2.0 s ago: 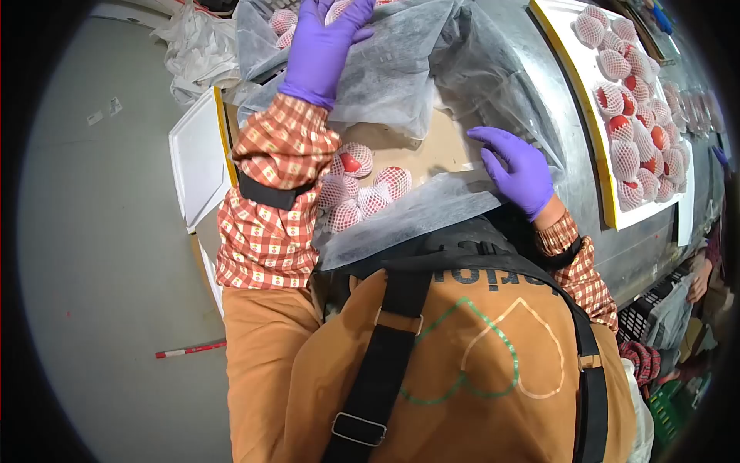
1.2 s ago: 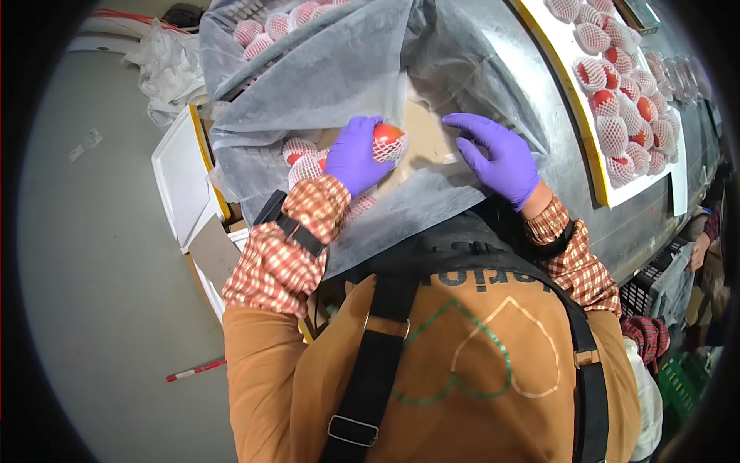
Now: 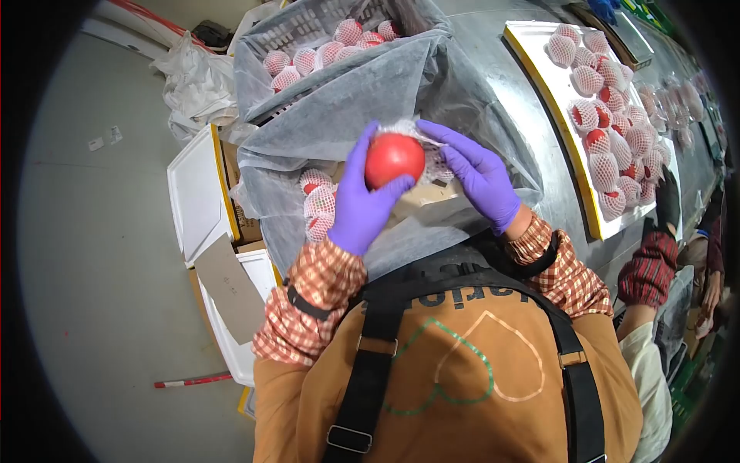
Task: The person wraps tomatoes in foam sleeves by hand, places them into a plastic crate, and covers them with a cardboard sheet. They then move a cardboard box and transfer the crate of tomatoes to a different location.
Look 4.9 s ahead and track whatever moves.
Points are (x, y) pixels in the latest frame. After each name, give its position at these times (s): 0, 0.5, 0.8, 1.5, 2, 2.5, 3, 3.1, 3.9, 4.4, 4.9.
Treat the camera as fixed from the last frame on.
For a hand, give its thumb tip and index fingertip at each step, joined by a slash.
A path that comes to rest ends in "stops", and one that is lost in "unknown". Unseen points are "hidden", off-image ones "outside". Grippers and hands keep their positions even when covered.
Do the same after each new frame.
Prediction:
tomato in white foam net: (394, 159) (391, 96) (390, 68) (387, 31) stops
tomato in white foam net: hidden hidden (418, 162) (432, 153) (411, 133) hidden hidden hidden hidden hidden hidden
red tomato: (345, 192) (345, 192) (345, 192) (345, 192) (345, 192) (350, 193) (384, 164) (402, 155) (401, 169) (409, 180) (398, 180)
white foam net sleeve: (347, 190) (347, 190) (347, 190) (347, 190) (349, 192) (352, 195) (388, 161) (406, 150) (438, 180) (466, 159) (463, 144)
left hand: (413, 176)/(371, 124) (435, 178)/(438, 148) (423, 173)/(417, 147) (444, 179)/(418, 123) (417, 136)/(394, 103) (358, 183)/(357, 164) (391, 183)/(378, 157) (416, 179)/(399, 146) (382, 166)/(398, 147) (394, 179)/(405, 156) (413, 206)/(390, 154)
right hand: (443, 153)/(427, 127) (486, 158)/(475, 139) (484, 158)/(469, 142) (440, 155)/(437, 133) (451, 150)/(437, 136) (459, 170)/(447, 147) (453, 172)/(447, 145) (448, 171)/(451, 137) (461, 172)/(448, 149) (498, 149)/(467, 135) (474, 163)/(465, 139)

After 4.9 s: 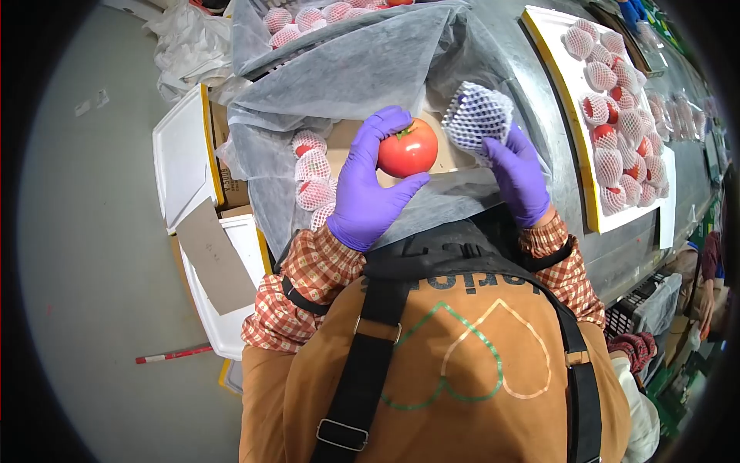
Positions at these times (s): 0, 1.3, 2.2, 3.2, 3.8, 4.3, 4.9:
red tomato: (407, 148) (453, 153) (448, 128) (581, 77) hidden hidden hidden
white foam net sleeve: (476, 118) (426, 123) (445, 112) (581, 75) hidden hidden hidden
tomato in white foam net: (312, 168) (312, 168) (312, 168) hidden (373, 142) (452, 140) (441, 161)
left hand: (422, 178)/(403, 118) (404, 136)/(393, 86) (441, 104)/(449, 92) (331, 172)/(305, 153) (379, 157)/(369, 120) (455, 183)/(433, 113) (438, 177)/(423, 124)
right hand: (490, 140)/(481, 113) (488, 159)/(462, 111) (486, 117)/(472, 88) (614, 108)/(605, 99) (514, 144)/(501, 119) (470, 136)/(450, 115) (468, 153)/(456, 123)

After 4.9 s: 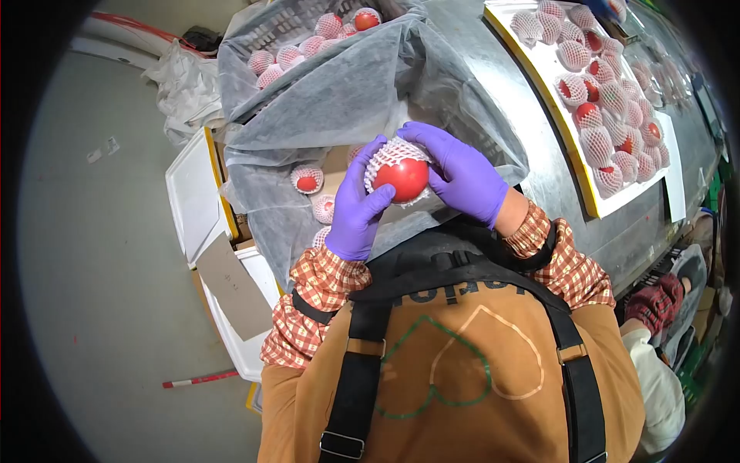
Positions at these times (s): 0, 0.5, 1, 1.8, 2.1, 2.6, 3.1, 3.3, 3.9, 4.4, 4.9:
tomato in white foam net: (399, 171) (396, 177) (266, 47) hidden hidden hidden hidden hidden hidden hidden hidden
red tomato: (356, 154) (356, 154) (356, 154) (368, 156) (388, 152) (388, 160) (360, 161) (367, 161) (386, 162) (468, 156) (484, 134)
white foam net sleeve: (356, 154) (356, 154) (356, 154) (371, 155) (388, 148) (390, 144) (424, 172) (432, 166) (425, 136) (437, 160) (466, 126)
left hand: (393, 187)/(382, 141) (357, 173)/(379, 142) (254, 61)/(255, 57) (377, 166)/(361, 148) (395, 166)/(391, 143) (408, 174)/(367, 130) (319, 154)/(369, 138) (324, 150)/(378, 142) (406, 183)/(372, 128) (416, 158)/(424, 142) (436, 134)/(435, 100)
right hand: (427, 159)/(409, 134) (437, 144)/(420, 126) (454, 168)/(440, 142) (446, 165)/(431, 146) (431, 165)/(430, 136) (415, 152)/(402, 131) (461, 154)/(436, 152) (463, 167)/(433, 135) (414, 183)/(411, 133) (503, 143)/(457, 134) (486, 149)/(483, 102)

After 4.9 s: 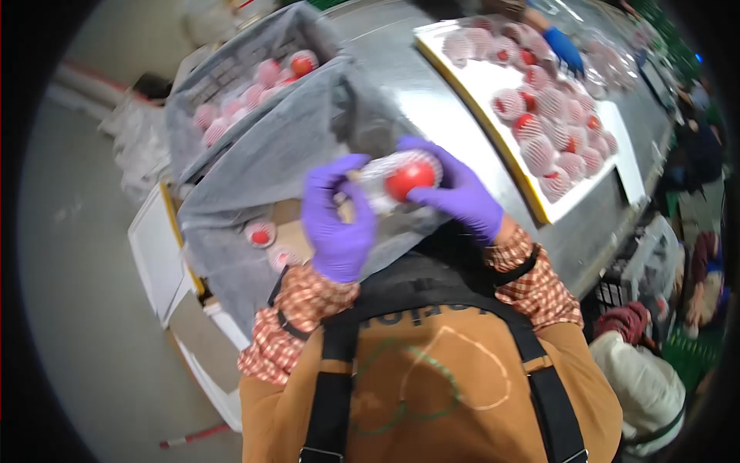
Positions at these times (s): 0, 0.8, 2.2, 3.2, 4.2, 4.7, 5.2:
red tomato: (260, 234) (259, 225) (309, 231) (306, 218) (342, 257) (338, 211) (209, 124)
white foam net sleeve: (260, 230) (261, 224) (360, 218) (387, 163) (332, 222) (328, 201) (207, 124)
left hand: (362, 189)/(355, 159) (264, 231)/(259, 224) (297, 241)/(306, 200) (312, 232)/(302, 201) (330, 220)/(351, 203) (333, 244)/(296, 195) (220, 124)/(193, 110)
right hand: (412, 196)/(407, 146) (463, 113)/(444, 100) (383, 209)/(366, 193) (382, 187)/(378, 174) (375, 266)/(328, 226) (348, 234)/(342, 167) (381, 185)/(374, 148)

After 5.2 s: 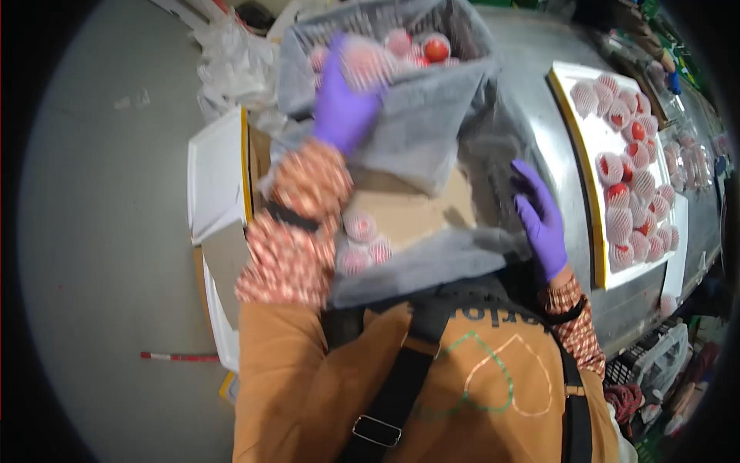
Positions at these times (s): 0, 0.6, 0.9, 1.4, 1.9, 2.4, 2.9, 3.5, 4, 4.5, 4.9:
red tomato: (364, 65) (329, 83) stops
white foam net sleeve: (364, 64) (328, 79) stops
tomato in white foam net: (360, 226) (366, 228) (393, 209) (450, 187) (445, 201) (431, 196) (387, 128) (342, 68) stops
red tomato: (379, 250) (379, 250) (379, 250) (379, 250) (379, 250) (379, 250) (379, 250) (399, 239) (451, 202) (454, 218) (435, 217)
white foam net sleeve: (379, 250) (379, 250) (379, 250) (379, 250) (379, 250) (379, 250) (379, 250) (400, 239) (456, 202) (462, 205) (484, 216)
left hand: (378, 71)/(350, 43) (363, 238)/(356, 230) (393, 230)/(383, 203) (473, 227)/(447, 161) (473, 256)/(439, 186) (464, 225)/(433, 174) (387, 128)/(373, 101) (399, 247)/(389, 232) (446, 220)/(438, 173) (462, 232)/(436, 185) (392, 191)/(438, 181)
right hand: (517, 201)/(521, 166) (506, 213)/(498, 195) (508, 214)/(502, 198) (501, 211)/(483, 187) (488, 208)/(472, 183) (472, 218)/(467, 182) (496, 226)/(491, 201) (487, 230)/(480, 212) (486, 225)/(487, 183) (474, 211)/(463, 186) (516, 208)/(494, 200)

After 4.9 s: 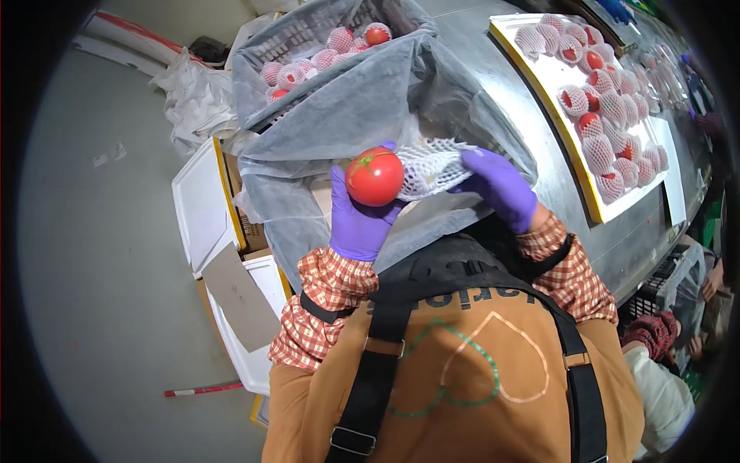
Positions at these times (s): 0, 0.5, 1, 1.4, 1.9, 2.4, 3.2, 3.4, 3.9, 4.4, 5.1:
red tomato: (375, 177) (395, 178) (432, 158) (466, 160) (469, 134) (555, 62) (567, 96) stops
white foam net sleeve: (432, 168) (464, 137) (448, 136) (445, 171) (466, 115) (555, 60) (568, 96) stops
red tomato: hidden hidden hidden hidden hidden hidden (399, 155) (405, 158) (372, 174) (399, 162) (351, 176)
white foam net sleeve: hidden hidden hidden hidden hidden hidden (402, 155) (405, 158) (373, 174) (399, 172) (407, 161)
left hand: (334, 166)/(382, 149) (387, 174)/(401, 161) (427, 194)/(404, 144) (433, 173)/(446, 162) (423, 157)/(415, 124) (362, 247)/(354, 233) (417, 178)/(387, 131) (422, 191)/(381, 136) (396, 185)/(356, 149) (400, 206)/(384, 150) (305, 167)/(355, 150)
right hand: (468, 153)/(445, 153) (480, 148)/(465, 123) (438, 175)/(432, 140) (495, 156)/(456, 149) (477, 165)/(462, 112) (572, 78)/(563, 70) (424, 162)/(428, 131) (404, 162)/(402, 135) (405, 152)/(388, 132) (419, 139)/(396, 143) (458, 133)/(425, 140)

